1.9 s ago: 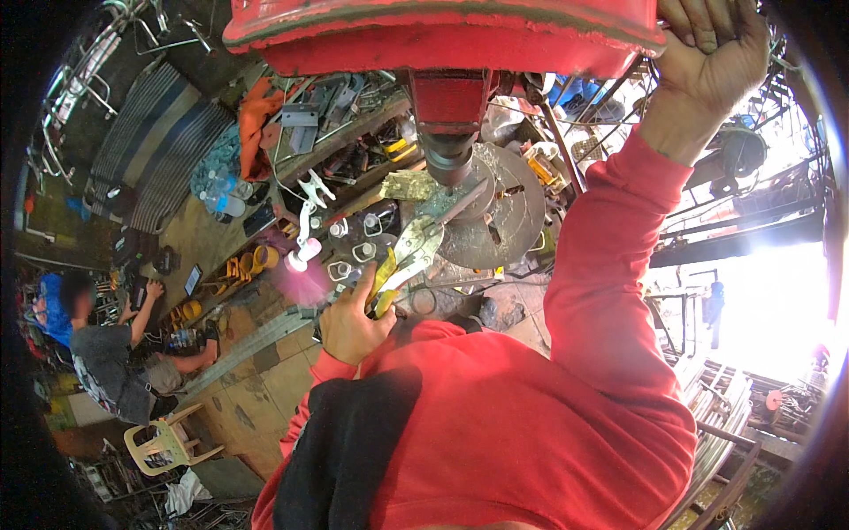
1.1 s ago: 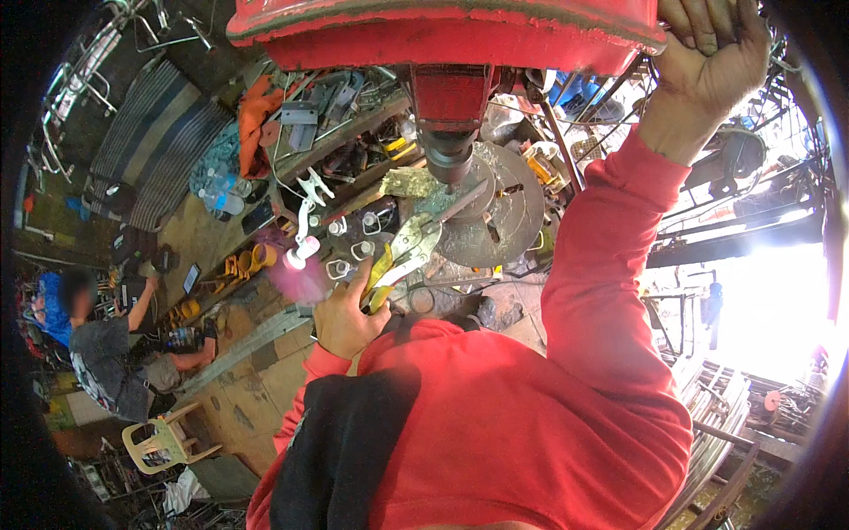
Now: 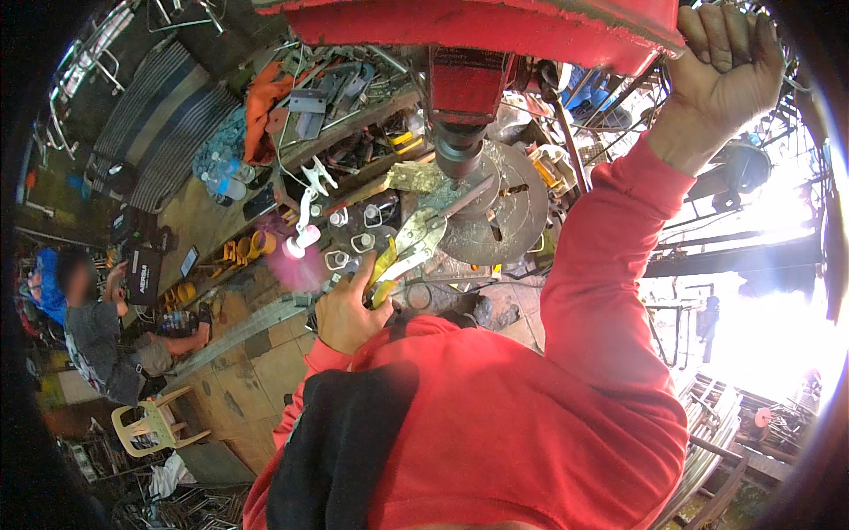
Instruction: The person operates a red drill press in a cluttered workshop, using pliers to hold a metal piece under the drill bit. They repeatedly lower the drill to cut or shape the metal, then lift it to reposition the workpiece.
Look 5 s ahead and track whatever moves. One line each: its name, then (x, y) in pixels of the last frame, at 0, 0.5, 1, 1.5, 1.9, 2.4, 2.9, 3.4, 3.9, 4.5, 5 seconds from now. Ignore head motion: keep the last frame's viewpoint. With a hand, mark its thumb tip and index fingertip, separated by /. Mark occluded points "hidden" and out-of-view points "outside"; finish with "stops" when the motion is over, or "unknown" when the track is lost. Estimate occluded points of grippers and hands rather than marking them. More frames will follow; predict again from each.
left hand: (386, 298)/(371, 250) (391, 303)/(374, 253) (391, 303)/(374, 254) (388, 303)/(370, 252) (400, 308)/(377, 257) (399, 311)/(376, 262) (401, 311)/(375, 263) (403, 311)/(379, 261) (397, 308)/(375, 259) stops

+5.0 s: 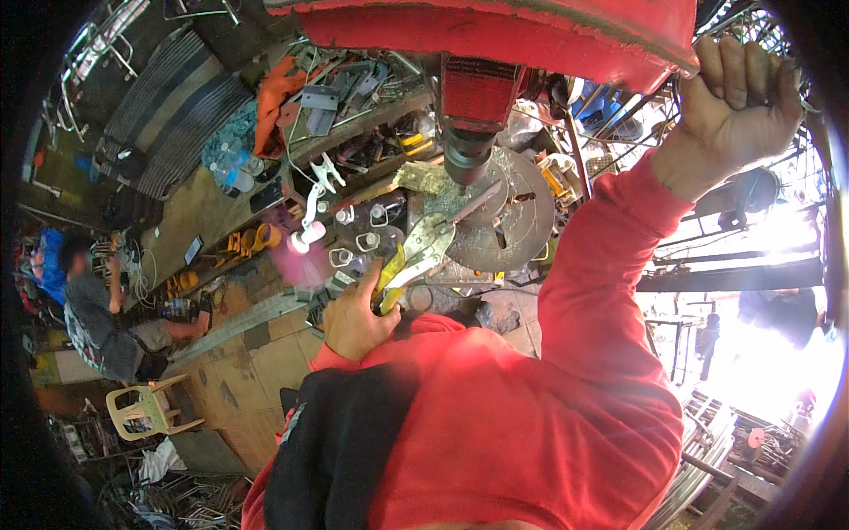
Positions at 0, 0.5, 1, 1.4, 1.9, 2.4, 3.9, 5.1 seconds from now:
drill press feed lever: hidden hidden (685, 71) (688, 76) (681, 76) (676, 73) (689, 84) (702, 96)
left hand: (394, 307)/(378, 260) (398, 310)/(380, 262) (401, 312)/(378, 263) (399, 311)/(378, 261) (401, 314)/(376, 265) (400, 314)/(379, 264) (389, 305)/(369, 279) (377, 287)/(358, 272)

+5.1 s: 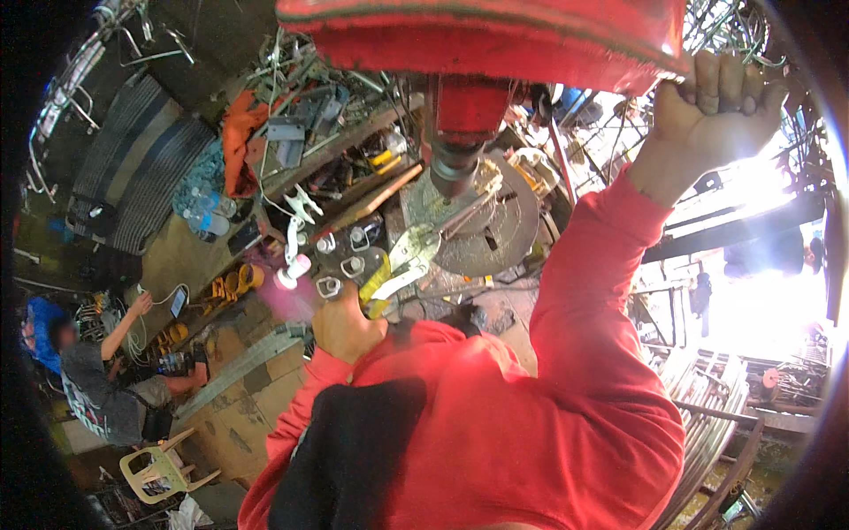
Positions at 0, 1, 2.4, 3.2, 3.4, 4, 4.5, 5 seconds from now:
yellow-handled locking pliers: (399, 268) (401, 265) (384, 251) (436, 270) (439, 274) (344, 316) (304, 182) (337, 143)
grey metal angle bracket: (458, 215) (454, 203) (452, 210) (469, 235) (507, 219) (404, 253) (292, 116) (334, 101)
drill press feed lever: (674, 79) (656, 68) (663, 125) (663, 125) (663, 125) (663, 125) (663, 125) hidden
left hand: (377, 311)/(355, 299) (386, 318)/(363, 306) (356, 291)/(340, 274) (424, 307)/(425, 299) (421, 317)/(422, 309) (340, 353)/(346, 334) (295, 199)/(312, 209) (327, 151)/(337, 165)
right hand: (775, 81)/(748, 108) (767, 73)/(735, 95) outside (385, 145)/(397, 100) (426, 90)/(434, 27) (353, 112)/(364, 57) (320, 193)/(314, 212) (345, 140)/(336, 159)

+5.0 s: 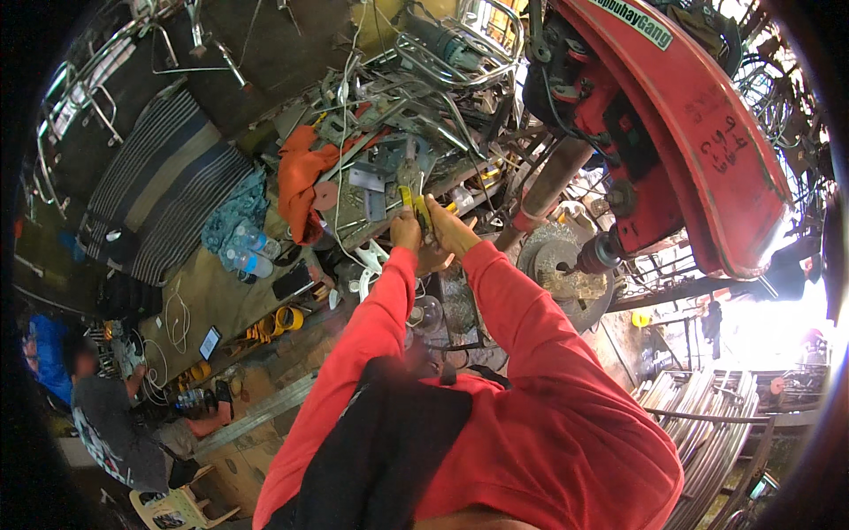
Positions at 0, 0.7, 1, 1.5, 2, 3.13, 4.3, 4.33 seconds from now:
yellow-handled locking pliers: (413, 196) (407, 192) (404, 193) (379, 226) (347, 463) (277, 485) (296, 409) (293, 407)
grey metal angle bracket: (414, 152) (428, 178) stops
left hand: (404, 203)/(409, 217) (404, 200)/(412, 223) (397, 204)/(402, 227) (375, 220)/(383, 219) (349, 478)/(351, 437) (278, 489)/(280, 479) (285, 409)/(290, 403) (281, 407)/(286, 399)
right hand: (424, 194)/(412, 212) (421, 195)/(416, 211) (427, 190)/(424, 211) (401, 253)/(416, 270) (418, 454)/(445, 461) (290, 463)/(302, 457) (293, 367)/(285, 354) (290, 364)/(280, 352)

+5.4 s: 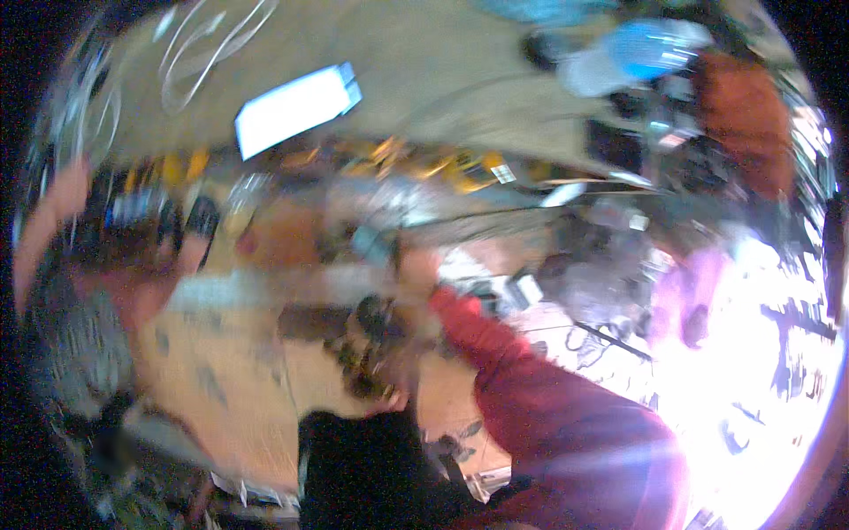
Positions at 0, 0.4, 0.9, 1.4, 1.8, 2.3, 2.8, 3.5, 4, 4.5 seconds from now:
yellow-handled locking pliers: (361, 370) (319, 443) hidden hidden hidden hidden hidden (678, 529) (736, 494) (752, 485)
grey metal angle bracket: (374, 245) (472, 463) (770, 361) (763, 221) (759, 200) (753, 211) (779, 278) (728, 490) (737, 440) (766, 431)
stack of grey metal angle brackets: (374, 245) (475, 473) (790, 384) (790, 251) (785, 223) stops
left hand: (353, 364)/(367, 344) (298, 425)/(315, 411) (441, 437)/(445, 409) (525, 472)/(506, 443) (538, 488)/(512, 458) (533, 503)/(504, 470) (512, 507)/(491, 468) outside/(681, 509) (726, 519)/(734, 488) unknown
right hand: (400, 269)/(406, 258) (497, 466)/(490, 440) (765, 383)/(763, 364) (761, 236)/(758, 234) (757, 205)/(755, 201) (757, 208)/(754, 206) (777, 299)/(769, 290) (738, 482)/(747, 466) (749, 426)/(753, 422) (775, 421)/(782, 416)

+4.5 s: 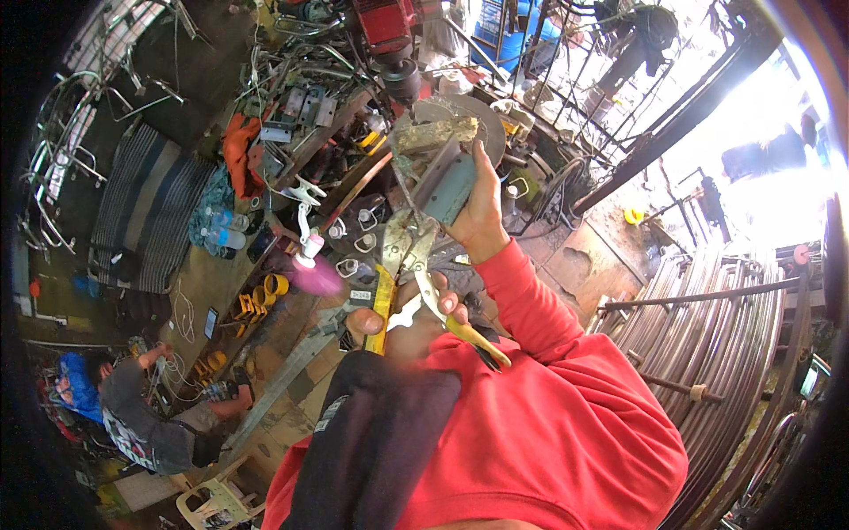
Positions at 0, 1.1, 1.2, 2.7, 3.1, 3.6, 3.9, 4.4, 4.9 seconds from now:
yellow-handled locking pliers: (406, 281) (356, 270) (360, 269) (422, 256) (424, 250) (376, 226) (344, 219) (351, 224) (365, 244)
grey metal angle bracket: (446, 184) (372, 187) (375, 186) (434, 159) (430, 152) (395, 148) (368, 141) (356, 137) (375, 151)
left hand: (369, 328)/(441, 276) (356, 320)/(369, 270) (360, 319)/(372, 268) (439, 313)/(433, 271) (438, 302)/(437, 265) (389, 274)/(374, 240) (360, 287)/(354, 249) (367, 282)/(378, 256) (356, 311)/(394, 280)
right hand: (482, 140)/(443, 138) (397, 150)/(373, 146) (403, 148)/(377, 144) (441, 145)/(416, 154) (438, 137)/(411, 153) (346, 226)/(362, 208) (310, 218)/(334, 199) (340, 233)/(362, 209) (372, 182)/(374, 183)

